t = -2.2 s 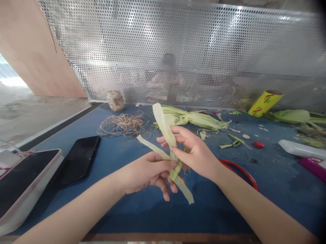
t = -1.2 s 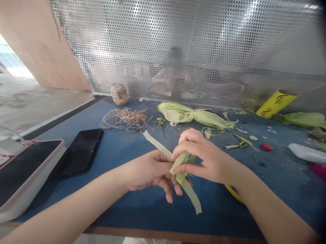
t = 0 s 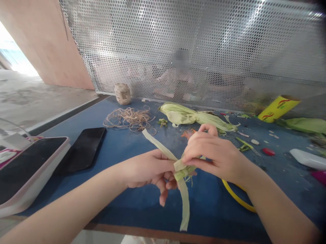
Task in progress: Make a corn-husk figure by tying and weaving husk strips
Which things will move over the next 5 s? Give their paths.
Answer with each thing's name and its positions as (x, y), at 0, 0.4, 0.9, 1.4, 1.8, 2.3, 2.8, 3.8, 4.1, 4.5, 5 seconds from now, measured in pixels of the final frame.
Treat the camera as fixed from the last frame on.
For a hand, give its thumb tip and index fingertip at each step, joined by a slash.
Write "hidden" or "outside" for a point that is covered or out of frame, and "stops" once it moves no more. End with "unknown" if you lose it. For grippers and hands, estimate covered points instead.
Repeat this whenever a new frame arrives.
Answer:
knotted pale green corn-husk strips: (181, 171) (180, 175) (181, 175) (179, 174) (179, 177) (179, 177) (178, 177) (173, 172) (173, 177) (171, 174) (168, 148)
left hand: (185, 171)/(185, 180) (186, 170)/(182, 185) (182, 175)/(177, 188) (185, 168)/(177, 183) (183, 169)/(178, 183) (182, 168)/(177, 183) (178, 172)/(186, 184) (175, 161)/(175, 179) (174, 162)/(174, 177) (171, 165)/(171, 184) (167, 138)/(176, 149)
right hand: (189, 161)/(186, 164) (193, 166)/(187, 175) (190, 163)/(183, 169) (187, 162)/(181, 174) (188, 175)/(181, 175) (185, 169)/(182, 174) (179, 165)/(180, 180) (177, 167)/(167, 169) (173, 163)/(178, 176) (169, 159)/(173, 172) (175, 151)/(183, 144)

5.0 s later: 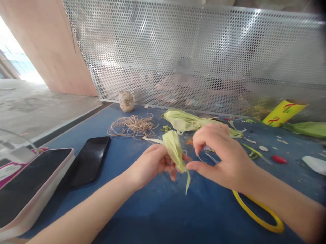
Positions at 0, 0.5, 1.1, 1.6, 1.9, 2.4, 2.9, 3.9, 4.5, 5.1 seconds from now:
knotted pale green corn-husk strips: (178, 161) (181, 157) (180, 153) (176, 145) (179, 147) (181, 152) (179, 153) (183, 166) (186, 156) (197, 160)
left hand: (177, 149)/(187, 161) (185, 150)/(192, 154) (184, 148)/(189, 152) (177, 143)/(186, 143) (170, 140)/(189, 148) (172, 137)/(190, 149) (186, 157)/(187, 145) (192, 179)/(182, 129) (189, 171)/(174, 132) (199, 183)/(187, 153)
right hand: (187, 166)/(195, 157) (185, 169)/(193, 176) (199, 165)/(204, 177) (229, 171)/(237, 189) (231, 163)/(237, 182) (210, 169)/(208, 165) (194, 179)/(200, 190) (182, 167)/(179, 155) (182, 159)/(182, 159) (189, 164)/(192, 167)

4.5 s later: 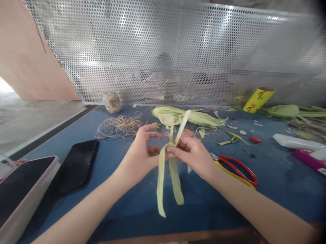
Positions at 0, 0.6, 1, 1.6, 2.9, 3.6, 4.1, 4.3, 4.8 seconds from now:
knotted pale green corn-husk strips: (170, 147) (179, 149) (179, 154) (178, 156) (177, 145) (182, 148) (174, 153) (174, 152) (175, 149)
left hand: (173, 160)/(158, 127) (181, 168)/(171, 144) (169, 157)/(182, 151) (170, 156)/(173, 154) (169, 145)/(172, 141) (167, 150)/(165, 143) (169, 144)/(172, 146) (166, 140)/(168, 143) (178, 152)/(177, 149)
right hand: (166, 150)/(167, 151) (172, 153)/(175, 156) (171, 168)/(177, 171) (174, 169)/(184, 165) (172, 152)/(170, 146) (178, 153)/(176, 158) (170, 152)/(169, 164) (170, 148)/(169, 161) (174, 143)/(167, 154)

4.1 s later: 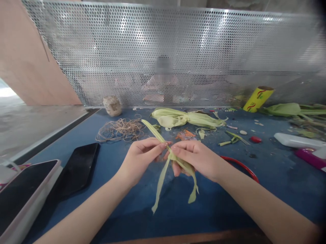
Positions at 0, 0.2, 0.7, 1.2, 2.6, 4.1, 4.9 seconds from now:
knotted pale green corn-husk strips: (172, 155) (171, 154) (172, 150) (173, 151) (177, 144) (171, 152) (172, 158)
left hand: (167, 145)/(170, 148) (163, 142)/(166, 145) (175, 154)/(175, 150) (162, 147)/(161, 142) (162, 139)/(169, 143) (177, 159)/(171, 131) (180, 159)/(174, 147)
right hand: (167, 153)/(167, 165) (168, 150)/(167, 163) (171, 145)/(165, 155) (175, 153)/(165, 148) (174, 146)/(173, 142) (177, 154)/(171, 142) (176, 158)/(175, 160)

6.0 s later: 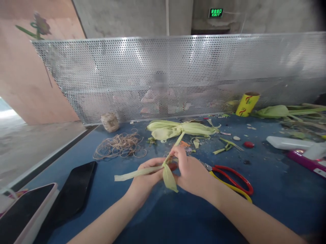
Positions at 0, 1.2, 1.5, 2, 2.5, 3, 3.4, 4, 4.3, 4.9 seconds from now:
knotted pale green corn-husk strips: (165, 165) (162, 166) (160, 164) (157, 160) (154, 160) (155, 158) (159, 163) (164, 166) stops
left hand: (171, 169)/(169, 161) (167, 170)/(171, 161) (167, 165)/(172, 158) (162, 161)/(164, 152) (159, 161)/(157, 151) (156, 160)/(158, 149) (163, 165)/(161, 153) (168, 168)/(169, 160) (168, 167)/(170, 162) (166, 163)/(170, 167)
right hand: (169, 174)/(169, 157) (163, 181)/(154, 147) (155, 183)/(147, 144) (163, 174)/(151, 151) (160, 179)/(152, 178) (165, 179)/(156, 180) (167, 166)/(166, 164) (170, 165)/(170, 170) (169, 157)/(172, 168) (160, 165)/(160, 169)

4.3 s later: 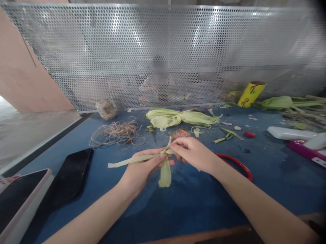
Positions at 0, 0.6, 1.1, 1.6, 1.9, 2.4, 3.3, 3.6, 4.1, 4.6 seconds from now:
knotted pale green corn-husk strips: (165, 153) (165, 154) (169, 154) (167, 153) (167, 153) (169, 152) (173, 159) (165, 155) (163, 158) (157, 153)
left hand: (168, 154)/(170, 149) (166, 150)/(169, 154) (174, 168)/(173, 151) (169, 150)/(171, 151) (168, 149)/(168, 153) (169, 150)/(171, 146) (177, 159)/(180, 161) (167, 155)/(171, 156) (162, 150)/(165, 146) (160, 150)/(162, 144)
right hand: (169, 144)/(172, 155) (159, 152)/(159, 156) (164, 153)/(161, 151) (164, 144)/(155, 140) (167, 139)/(155, 134) (164, 137)/(153, 139) (167, 147)/(162, 144) (178, 157)/(164, 158) (173, 162)/(169, 166) (174, 168)/(165, 171)

